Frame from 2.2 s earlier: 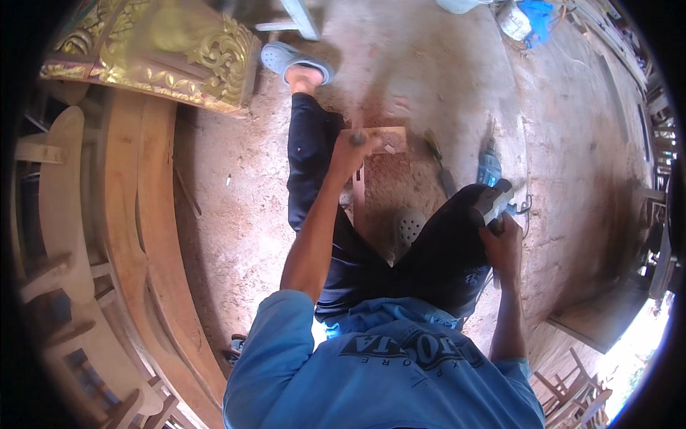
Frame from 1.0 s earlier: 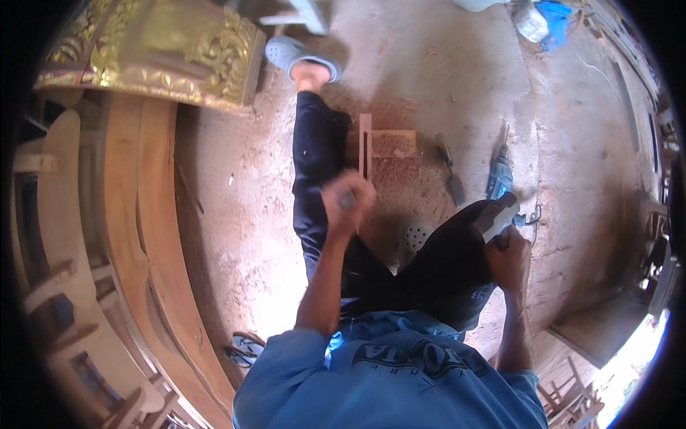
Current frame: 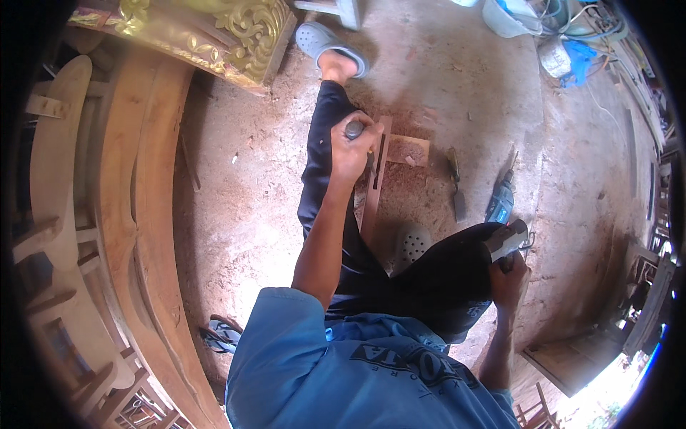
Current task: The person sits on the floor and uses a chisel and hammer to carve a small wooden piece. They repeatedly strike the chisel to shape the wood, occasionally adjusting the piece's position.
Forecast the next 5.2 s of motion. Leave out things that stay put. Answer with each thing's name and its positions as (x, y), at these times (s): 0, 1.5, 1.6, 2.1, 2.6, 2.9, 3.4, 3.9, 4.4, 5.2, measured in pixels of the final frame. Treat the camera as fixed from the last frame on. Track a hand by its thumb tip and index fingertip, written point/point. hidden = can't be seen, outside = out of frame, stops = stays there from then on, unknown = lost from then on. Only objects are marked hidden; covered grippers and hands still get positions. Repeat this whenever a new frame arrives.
steel hammer with dark wooden handle: (506, 247) (485, 204) (532, 243) (507, 246) (511, 248) (509, 243) (510, 241) (585, 34) (515, 48) (617, 146)
chisel with yellow and black handle: (355, 132) (370, 226) (373, 215) (374, 205) (347, 215) (350, 110) (393, 81) (399, 81) (400, 86) (385, 93)
left hand: (383, 126)/(378, 132) (399, 202)/(391, 199) (397, 199)/(385, 199) (404, 179)/(393, 185) (377, 188)/(366, 191) (376, 101)/(372, 105) (412, 82)/(407, 88) (416, 86)/(407, 88) (418, 92)/(408, 96) (403, 98)/(397, 104)
right hand: (495, 259)/(502, 259) (462, 221)/(469, 209) (507, 256)/(510, 254) (492, 259)/(495, 262) stops

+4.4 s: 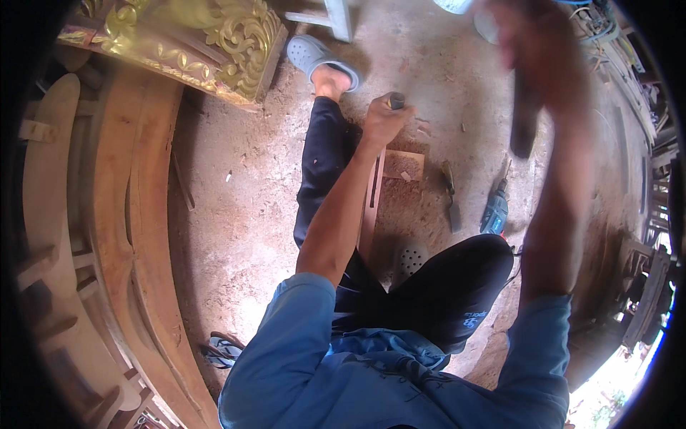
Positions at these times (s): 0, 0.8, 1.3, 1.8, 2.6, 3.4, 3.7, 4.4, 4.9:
steel hammer with dark wooden handle: (520, 75) (616, 184) (401, 112) (414, 144) (494, 254) (511, 235) (599, 179) (503, 243) (491, 242)
chisel with yellow and black handle: (396, 103) (381, 112) (382, 144) (382, 175) (386, 135) (383, 125) (388, 144) (384, 187) (380, 113)
left hand: (413, 109)/(404, 113) (400, 116)/(393, 122) (406, 123)/(402, 119) (402, 168)/(395, 165) (407, 158)/(398, 165) (404, 126)/(396, 135) (409, 151)/(399, 152) (409, 185)/(394, 185) (402, 120)/(391, 122)
right hand: (482, 16)/(492, 19) (646, 117)/(631, 127) (411, 139)/(418, 125) (425, 175)/(430, 161) (484, 274)/(491, 268) (496, 253)/(502, 247) (600, 145)/(600, 150) (488, 258)/(494, 245) (480, 264)/(490, 254)

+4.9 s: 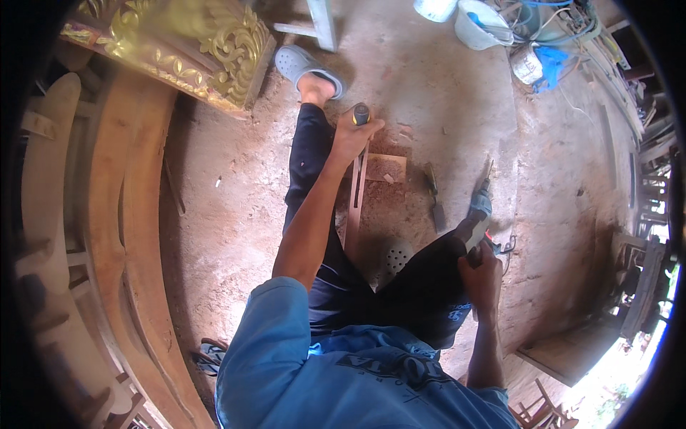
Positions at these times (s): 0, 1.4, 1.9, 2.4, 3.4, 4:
steel hammer with dark wooden handle: (473, 235) (379, 129) (494, 246) (483, 248) (484, 246) (488, 206)
chisel with yellow and black handle: (361, 116) hidden (356, 226) (364, 119) (363, 100) (360, 132)
left hand: (382, 122)/(372, 125) (380, 148)/(380, 131) (367, 229)/(361, 225) (379, 121)/(373, 127) (385, 95)/(379, 103) (378, 127)/(372, 133)
right hand: (463, 257)/(473, 247) (388, 153)/(392, 141) (477, 256)/(482, 250) (471, 262)/(478, 250) (466, 253)/(476, 246) (473, 223)/(483, 209)

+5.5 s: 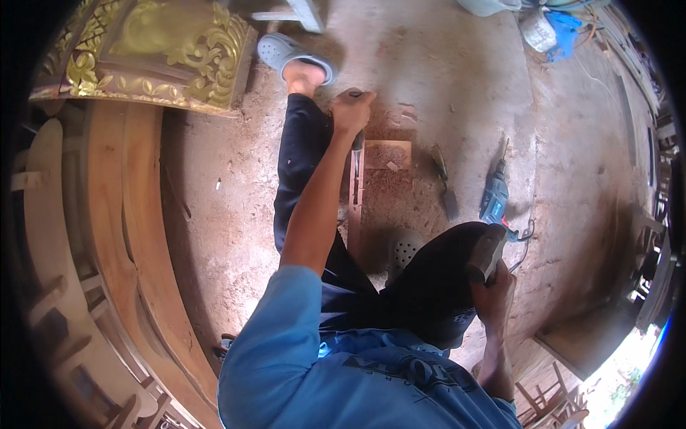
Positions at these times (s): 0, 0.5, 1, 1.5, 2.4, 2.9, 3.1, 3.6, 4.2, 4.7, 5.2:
steel hammer with dark wooden handle: (487, 257) (487, 250) (545, 227) (374, 169) (499, 256) (496, 249) (493, 246) (487, 250) (491, 245) (493, 233) (474, 232)
chisel with yellow and black handle: (356, 118) (335, 102) (358, 147) (357, 151) (356, 158) (355, 173) (358, 154) (359, 222) (407, 204) (410, 195) (410, 195)
left hand: (373, 99)/(367, 110) (351, 69)/(348, 79) (381, 141)/(372, 149) (378, 165)/(372, 156) (377, 156)/(372, 161) (376, 159)/(369, 168) (377, 156)/(369, 164) (383, 135)/(373, 146) (389, 162)/(385, 167) (395, 252)/(391, 252) (382, 297)/(378, 293)
right hand: (463, 267)/(480, 256) (468, 261)/(481, 252) (509, 236)/(523, 222) (382, 197)/(393, 185) (479, 266)/(484, 267) (477, 259)/(480, 257) (475, 261)/(479, 258) (476, 262)/(483, 252) (477, 263)/(487, 261) (480, 253)/(488, 253) (464, 253)/(477, 251)

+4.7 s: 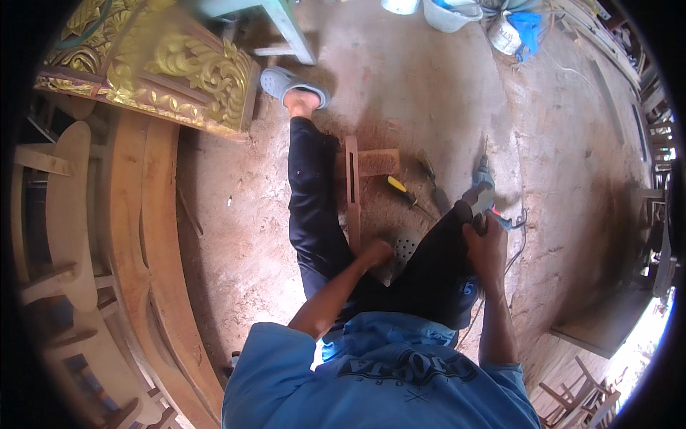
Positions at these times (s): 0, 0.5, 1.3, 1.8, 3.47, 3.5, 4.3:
steel hammer with dark wooden handle: (477, 206) (458, 206) (466, 217) (471, 213) (479, 225) (480, 225) (467, 210)
wide chisel with olive-green handle: (434, 184) (434, 184) (434, 184) (434, 184) (439, 149) (436, 149) (332, 159)
left hand: (397, 255)/(393, 256) (389, 300)/(385, 297) (408, 317)/(403, 315) (405, 312)/(400, 311) (445, 150)/(429, 148) (443, 147)/(425, 142) (354, 159)/(346, 160)
right hand: (468, 226)/(476, 226) (452, 225)/(464, 223) (451, 232)/(462, 226) (454, 227)/(466, 222) (459, 236)/(471, 233) (460, 234)/(472, 232) (460, 230)/(469, 227)

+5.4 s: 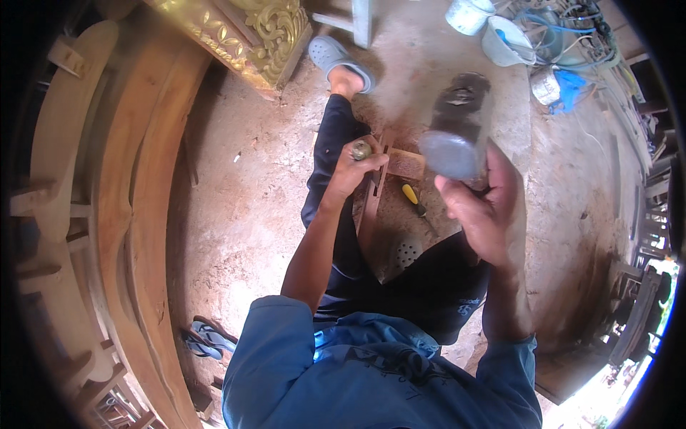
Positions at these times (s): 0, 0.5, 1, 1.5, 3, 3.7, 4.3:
steel hammer with dark wooden handle: (459, 134) (427, 128) (383, 139) (388, 151) (495, 254) (478, 223) (381, 147)
wide chisel with olive-green handle: (361, 152) (359, 153) (379, 161) hidden (394, 118) (374, 136) hidden
left hand: (388, 156)/(377, 156) (386, 156)/(376, 156) (393, 166)/(391, 147) (397, 160)/(395, 144) (410, 126)/(403, 128) (397, 136)/(388, 139) (384, 151)/(381, 135)
right hand: (442, 177)/(451, 155) (420, 170)/(426, 149) (398, 173)/(407, 150) (403, 179)/(412, 159) (483, 265)/(485, 261) (461, 246)/(468, 235) (388, 156)/(401, 138)

